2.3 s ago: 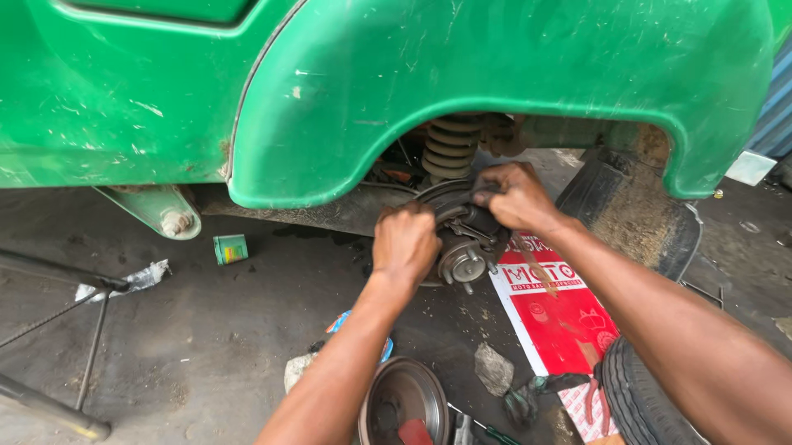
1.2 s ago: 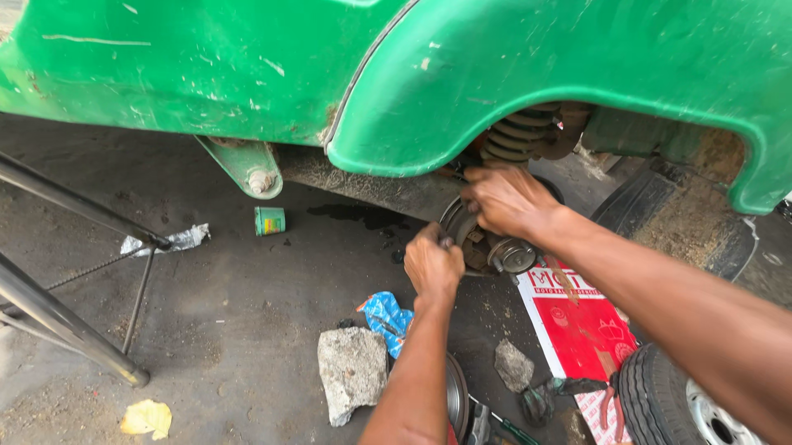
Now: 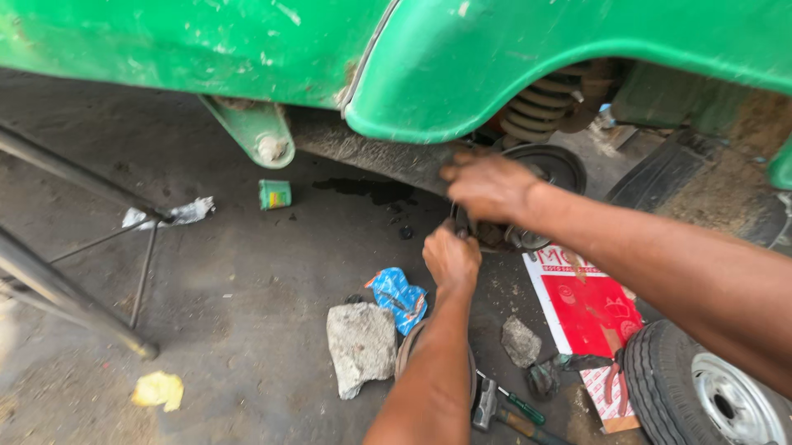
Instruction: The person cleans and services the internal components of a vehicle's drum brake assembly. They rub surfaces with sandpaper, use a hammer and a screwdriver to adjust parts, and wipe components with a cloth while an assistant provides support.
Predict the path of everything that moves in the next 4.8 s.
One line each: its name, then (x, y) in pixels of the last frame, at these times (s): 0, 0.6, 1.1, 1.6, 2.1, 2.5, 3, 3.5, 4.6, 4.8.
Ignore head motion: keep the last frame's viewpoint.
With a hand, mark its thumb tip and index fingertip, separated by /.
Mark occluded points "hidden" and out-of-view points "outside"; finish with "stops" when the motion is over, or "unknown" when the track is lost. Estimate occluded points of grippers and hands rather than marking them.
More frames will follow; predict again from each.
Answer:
flat metal file: (460, 220) (494, 230) (473, 207) (472, 209) (469, 207) (467, 214) (468, 215) (474, 205) (485, 205) (485, 226)
left hand: (468, 237)/(465, 237) (486, 254)/(481, 245) (459, 224)/(454, 222) (460, 224)/(459, 229) (463, 228)/(462, 237) (466, 235)/(464, 241) (467, 233)/(462, 240) (467, 224)/(457, 229) (471, 223)/(456, 225) (476, 240)/(461, 239)
right hand: (484, 212)/(478, 206) (522, 224)/(497, 211) (479, 185)/(480, 165) (480, 191)/(482, 183) (483, 191)/(488, 176) (479, 197)/(484, 184) (481, 195)/(485, 185) (498, 184)/(503, 167) (511, 188)/(509, 174) (516, 198)/(514, 184)

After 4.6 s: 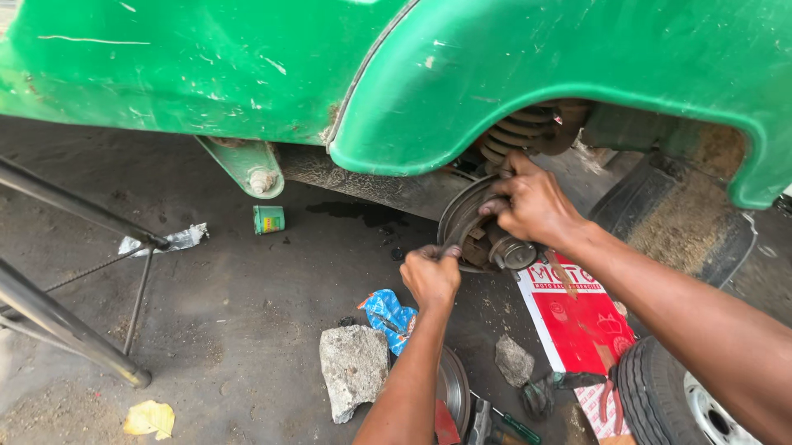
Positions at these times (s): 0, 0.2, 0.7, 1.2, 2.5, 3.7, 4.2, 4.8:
flat metal file: (465, 229) (465, 248) (457, 329) (451, 397) stops
piece of red sandpaper: (445, 423) (445, 423) (445, 423) (464, 442) hidden hidden (492, 202) (491, 200)
left hand: (454, 246)/(440, 249) (460, 262)/(446, 262) (455, 433)/(444, 400) outside/(452, 432) (427, 220)/(423, 231) (438, 206)/(433, 203) (421, 203)/(416, 201) (418, 208)/(417, 205)
right hand: (488, 212)/(485, 198) (493, 221)/(491, 208) (505, 379)/(507, 366) (500, 360)/(500, 350) (501, 220)/(481, 203) (521, 224)/(514, 204) (523, 227)/(507, 204) (498, 241)/(478, 220)

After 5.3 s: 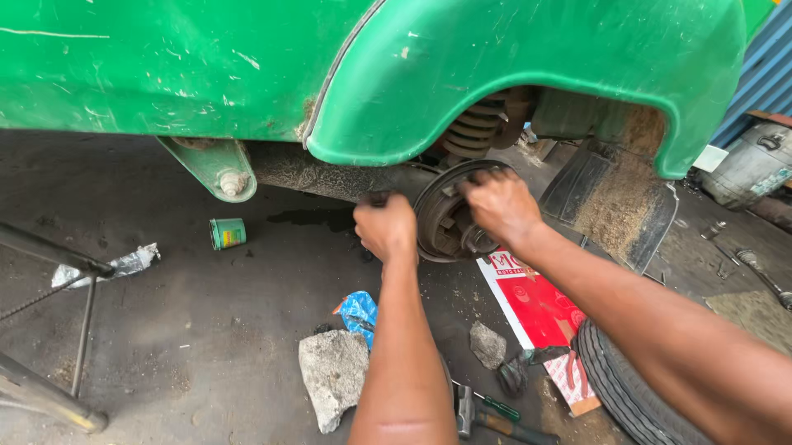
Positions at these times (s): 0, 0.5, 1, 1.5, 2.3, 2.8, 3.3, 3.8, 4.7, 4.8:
piece of red sandpaper: (453, 189) (445, 200) (438, 211) (430, 222) (419, 213) (425, 202) (466, 197) stops
left hand: (390, 202)/(383, 199) (389, 210)/(383, 203) (386, 204)/(376, 203) (391, 201)/(382, 203) (407, 196)/(405, 196) (418, 207)/(412, 197) (464, 217)/(467, 193) (477, 208)/(478, 190) (454, 214)/(462, 199) (458, 211)/(468, 192)
right hand: (469, 226)/(465, 217) (432, 258)/(427, 246) (440, 274)/(436, 267) (440, 266)/(434, 254) (445, 231)/(427, 217) (473, 167)/(479, 158) (486, 158)/(500, 155) (491, 160)/(496, 159) (512, 152)/(504, 164) (508, 154)/(501, 166)

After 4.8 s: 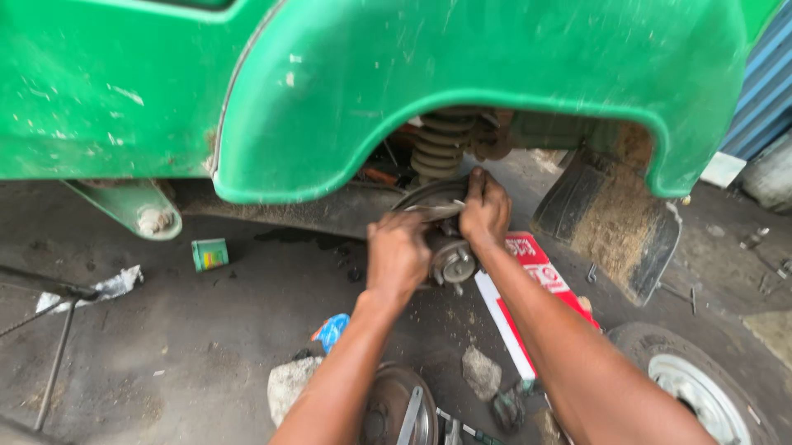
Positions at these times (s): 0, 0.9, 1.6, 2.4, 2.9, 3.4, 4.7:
piece of red sandpaper: (427, 214) (449, 201) (446, 205) (438, 210) (425, 215) (438, 210) (428, 209)
left hand: (417, 235)/(429, 213) (423, 223)/(443, 205) (427, 217)/(446, 202) (420, 214)/(436, 202) (416, 222)/(435, 210) (412, 220)/(427, 203) (406, 221)/(420, 211)

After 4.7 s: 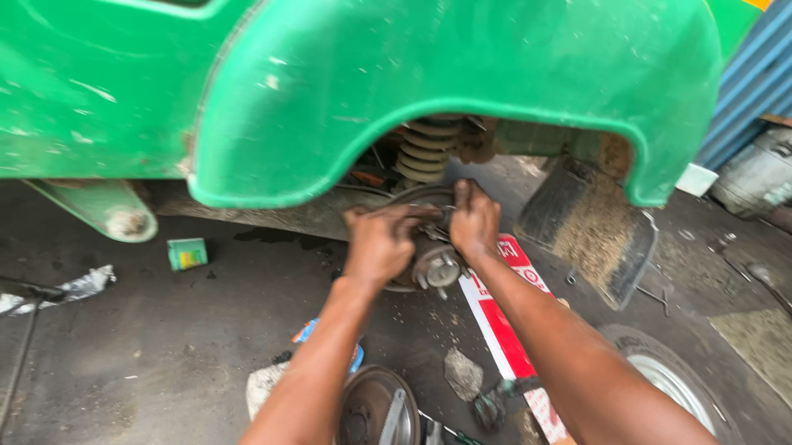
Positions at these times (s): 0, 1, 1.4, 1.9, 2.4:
piece of red sandpaper: (423, 213) (396, 233) (378, 235) (373, 239) (373, 251)
left hand: (402, 225)/(415, 215) (387, 261)/(398, 234) (379, 258)/(380, 251) (372, 256)/(372, 253) (378, 272)/(378, 268)

